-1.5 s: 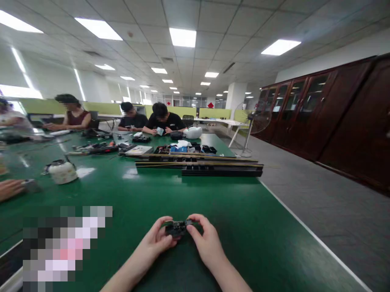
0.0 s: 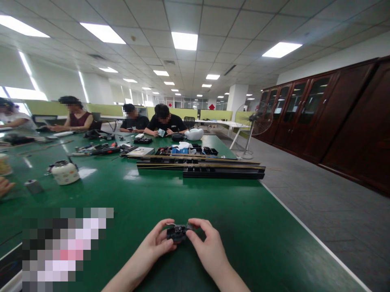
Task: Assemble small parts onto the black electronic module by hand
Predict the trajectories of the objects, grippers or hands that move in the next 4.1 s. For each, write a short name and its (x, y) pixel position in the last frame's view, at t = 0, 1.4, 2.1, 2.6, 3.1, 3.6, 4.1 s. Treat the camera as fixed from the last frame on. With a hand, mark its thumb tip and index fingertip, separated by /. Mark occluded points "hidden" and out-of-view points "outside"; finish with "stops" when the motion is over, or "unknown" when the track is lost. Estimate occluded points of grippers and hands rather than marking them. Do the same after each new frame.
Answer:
small gray metal part: (188, 227) (177, 232) (179, 230) (178, 228) (179, 231) stops
left hand: (174, 239)/(175, 222) (173, 234)/(173, 221) (171, 232)/(175, 225) (171, 231)/(174, 225) (173, 231)/(175, 223) (174, 240)/(174, 219) (176, 240)/(175, 225)
right hand: (190, 231)/(188, 222) (186, 239)/(183, 224) (187, 234)/(184, 222) (186, 237)/(186, 221) (183, 242)/(179, 229) stops

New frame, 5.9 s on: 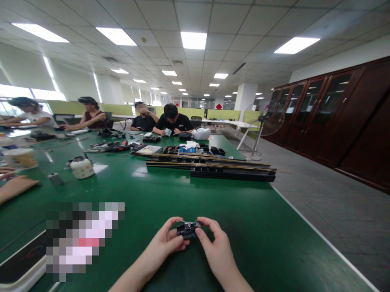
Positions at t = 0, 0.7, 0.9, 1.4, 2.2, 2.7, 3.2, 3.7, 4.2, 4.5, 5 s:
small gray metal part: (197, 225) (189, 232) (189, 232) (188, 229) (189, 228) (188, 228) (189, 228) (190, 231) (190, 231) (190, 230) (202, 220)
right hand: (199, 229)/(197, 221) (191, 239)/(187, 232) (192, 240)/(187, 233) (194, 237)/(192, 223) (194, 236)/(194, 222) (195, 235)/(194, 220) (196, 233)/(194, 220) (192, 238)/(189, 232) (193, 240)/(190, 230) (192, 240)/(189, 233) (204, 225)/(204, 216)

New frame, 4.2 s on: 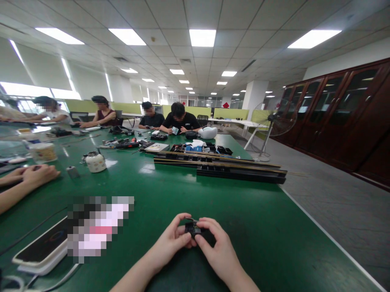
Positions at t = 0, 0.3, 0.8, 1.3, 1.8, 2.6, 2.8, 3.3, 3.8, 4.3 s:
small gray metal part: (197, 228) (197, 227) (209, 218) (236, 212) (204, 223) (197, 226) stops
right hand: (200, 236)/(196, 227) (199, 237)/(195, 229) (211, 223)/(210, 215) (235, 216)/(237, 208) (204, 229)/(201, 220) (200, 237)/(195, 227) (202, 237)/(198, 219) (202, 235)/(198, 220) (199, 235)/(196, 228) (199, 234)/(196, 228)

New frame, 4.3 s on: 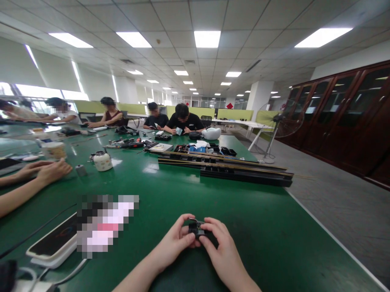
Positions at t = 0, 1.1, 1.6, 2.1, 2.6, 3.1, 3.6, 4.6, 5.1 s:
small gray metal part: (200, 228) (250, 216) (216, 221) (201, 229) (200, 229) (200, 225) stops
right hand: (204, 236)/(200, 230) (248, 218)/(253, 210) (216, 225)/(215, 217) (203, 237)/(200, 230) (203, 238)/(198, 230) (208, 235)/(205, 216) (210, 234)/(208, 215) stops

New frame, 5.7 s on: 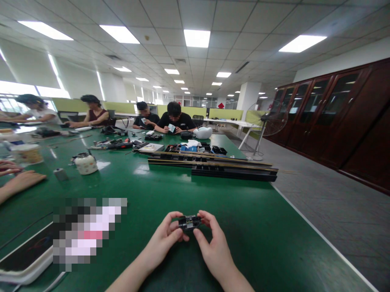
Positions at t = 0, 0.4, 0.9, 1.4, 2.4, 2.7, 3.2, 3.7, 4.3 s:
small gray metal part: (190, 222) (190, 222) (190, 223) (189, 222) (189, 222) (189, 222) (191, 224) (191, 225) (204, 217)
right hand: (199, 231)/(199, 213) (199, 231)/(199, 214) (199, 231)/(199, 214) (199, 231)/(199, 213) (199, 231)/(199, 213) (198, 231)/(199, 213) (194, 234)/(190, 225) (194, 232)/(191, 225) (206, 221)/(204, 214)

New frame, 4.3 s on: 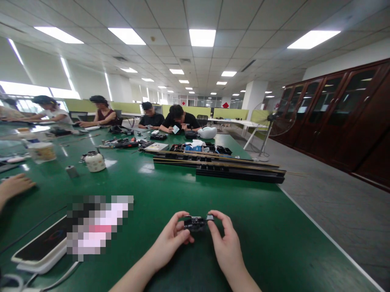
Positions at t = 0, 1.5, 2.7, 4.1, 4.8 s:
small gray metal part: (210, 217) (202, 222) (194, 223) (215, 215) (230, 213)
right hand: (211, 221)/(210, 214) (202, 228)/(199, 220) (200, 233)/(200, 217) (216, 218)/(215, 211) (229, 216)/(230, 208)

